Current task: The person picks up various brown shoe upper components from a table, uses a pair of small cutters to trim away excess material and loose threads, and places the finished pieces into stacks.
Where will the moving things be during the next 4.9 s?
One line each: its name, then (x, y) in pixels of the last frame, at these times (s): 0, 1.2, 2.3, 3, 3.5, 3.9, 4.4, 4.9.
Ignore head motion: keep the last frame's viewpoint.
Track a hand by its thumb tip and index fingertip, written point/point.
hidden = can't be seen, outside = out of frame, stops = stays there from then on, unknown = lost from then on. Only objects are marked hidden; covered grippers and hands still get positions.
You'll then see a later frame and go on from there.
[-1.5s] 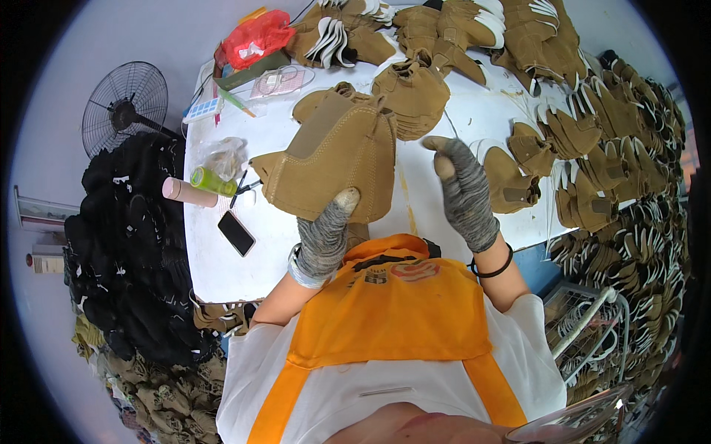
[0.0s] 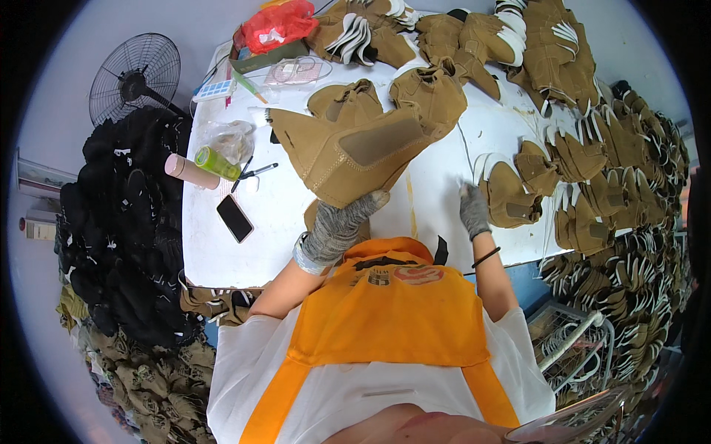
brown shoe upper with white toe: (350, 150) (345, 156) (296, 159) (336, 259) (316, 262) (332, 285) (347, 279) (356, 270)
pink thread cutters: (462, 188) (455, 212) stops
left hand: (383, 199)/(369, 163) (372, 213)/(362, 175) (351, 256)/(354, 230) (328, 236)/(326, 211) (322, 225)/(321, 191) (347, 245)/(330, 236) (356, 248)/(339, 232) (364, 247)/(347, 232)
right hand: (464, 186)/(466, 182) (449, 157)/(441, 151) (354, 177)/(339, 161) (348, 206)/(331, 182) (335, 180)/(324, 157) (350, 230)/(333, 199) (339, 217)/(348, 211) (363, 199)/(346, 194)

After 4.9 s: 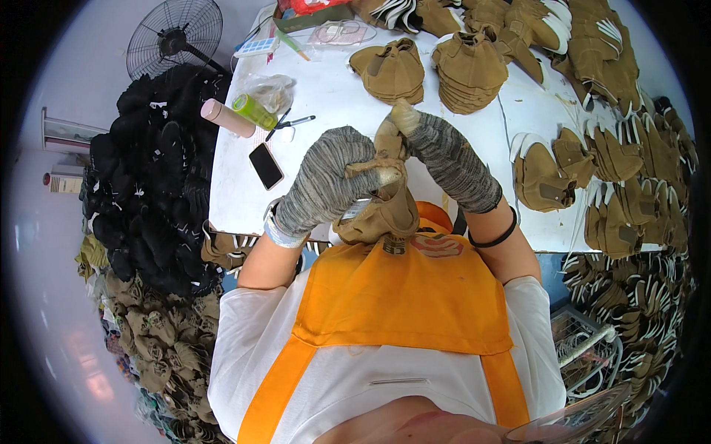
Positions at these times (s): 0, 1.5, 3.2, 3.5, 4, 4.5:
brown shoe upper with white toe: (380, 204) (394, 221) (405, 225) (407, 226) (412, 228) (396, 216)
left hand: (392, 181)/(376, 167) (401, 195)/(395, 176) (418, 200)/(409, 186) (412, 198)/(410, 185) (428, 202)/(419, 188) (401, 193)/(393, 179)
right hand: (395, 129)/(379, 127) (406, 170)/(405, 161) (412, 154)/(402, 164) (418, 179)/(411, 158) (418, 170)/(412, 158) (490, 178)/(499, 176)

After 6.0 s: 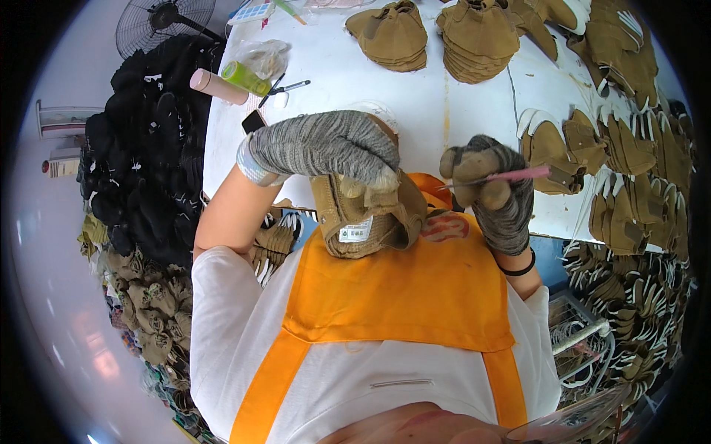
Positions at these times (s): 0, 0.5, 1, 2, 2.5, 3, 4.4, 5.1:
brown shoe upper with white toe: (369, 211) (365, 220) (377, 181) (303, 226) (277, 218) (251, 235) (270, 204) (270, 190)
pink thread cutters: (502, 178) (462, 235) (489, 132) (479, 160) stops
brown shoe upper with white toe: (380, 125) hidden hidden hidden (381, 147) (401, 141) (445, 118) (445, 118)
black smartphone: (256, 127) (256, 127) (256, 127) (256, 127) (256, 127) (256, 127) (287, 151) (293, 150)
left hand: (373, 184)/(389, 172) (390, 179)/(409, 174) (381, 145)/(386, 133) (294, 200)/(305, 182) (259, 188)/(264, 173) (213, 211)/(226, 198) (263, 156)/(265, 149) (254, 129)/(258, 132)
right hand: (482, 198)/(459, 176) (421, 237)/(409, 217) (475, 134)/(475, 142) (286, 162)/(290, 174) (357, 182)/(350, 158) (382, 144)/(382, 133) (281, 147)/(280, 124) (254, 127)/(258, 124)

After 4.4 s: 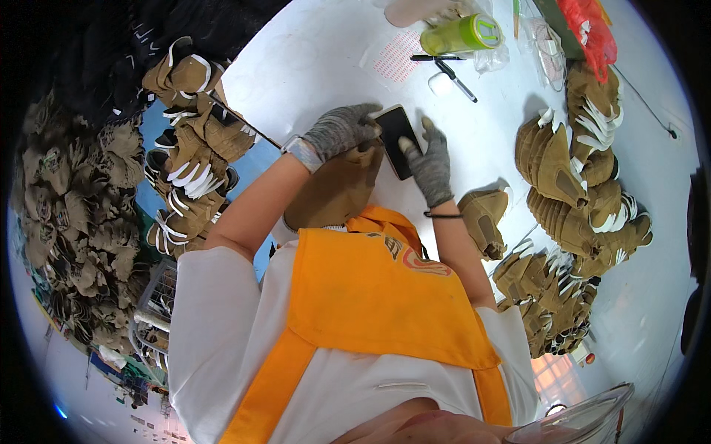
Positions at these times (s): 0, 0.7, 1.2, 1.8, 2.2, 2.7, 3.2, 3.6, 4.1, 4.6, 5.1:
brown shoe upper with white toe: (336, 186) (345, 168) stops
tiny red sticker: hidden hidden hidden hidden hidden (380, 68) (398, 76) (419, 91) (460, 128) (462, 166) (457, 168)
left hand: (377, 129)/(373, 110) (372, 63)/(366, 64) (372, 66)/(367, 63) (367, 67)/(364, 64) (370, 66)/(366, 66) (369, 63)/(365, 65) (391, 74)/(393, 63) (407, 97)/(407, 88) (445, 133)/(450, 123) (448, 172)/(452, 156) (443, 174)/(447, 160)
right hand: (405, 141)/(426, 118) (383, 69)/(386, 67) (383, 64)/(388, 66) (386, 63)/(387, 66) (383, 63)/(389, 66) (385, 63)/(388, 67) (409, 79)/(399, 77) (424, 111)/(416, 97) (473, 146)/(471, 129) (470, 180)/(471, 164) (466, 184)/(472, 177)

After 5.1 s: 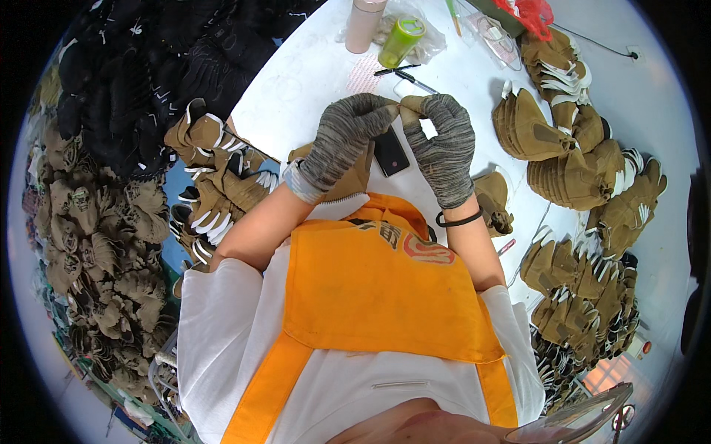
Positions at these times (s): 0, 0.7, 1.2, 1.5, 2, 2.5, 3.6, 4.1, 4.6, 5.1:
brown shoe upper with white toe: (342, 178) (330, 170) (357, 164) (357, 167) (357, 171) (370, 185) (378, 184) stops
tiny red sticker: (398, 105) (430, 129) (414, 137) (389, 138) (411, 146) (448, 136) hidden hidden hidden hidden
left hand: (390, 116)/(394, 109) (357, 142)/(363, 124) (362, 126)/(367, 113) (361, 125)/(366, 120) (381, 121)/(380, 115) (431, 130)/(431, 119) (437, 133)/(443, 120) (436, 126)/(445, 118) (449, 134)/(450, 124) (436, 143)/(454, 133)
right hand: (407, 112)/(409, 105) (435, 137)/(436, 130) (422, 143)/(418, 138) (398, 144)/(394, 140) (420, 156)/(413, 150) (461, 146)/(459, 134) (494, 148)/(474, 135) (492, 143)/(470, 128) (485, 142)/(477, 125) (469, 156)/(461, 150)

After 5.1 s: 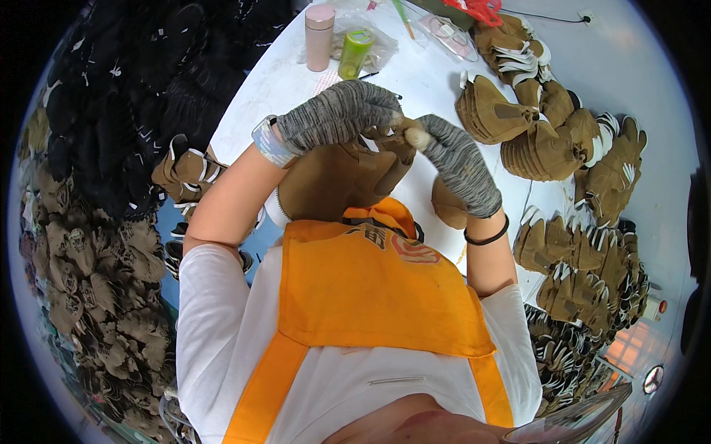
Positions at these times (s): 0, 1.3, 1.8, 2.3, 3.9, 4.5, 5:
brown shoe upper with white toe: (342, 175) (487, 242) (534, 291) (557, 305) (553, 253) (557, 232) (558, 220)
tiny red sticker: hidden (532, 258) (556, 312) (557, 337) (538, 310) hidden hidden
left hand: (387, 130)/(403, 117) (461, 197)/(470, 208) (539, 250)/(533, 255) (565, 295)/(557, 288) (547, 264)/(541, 252) (554, 249)/(551, 225) (552, 240)/(554, 222)
right hand: (417, 132)/(412, 131) (516, 309)/(520, 233) (543, 318)/(550, 291) (554, 325)/(552, 314) (531, 293)/(547, 283) (558, 262)/(575, 255) (580, 260)/(585, 253)

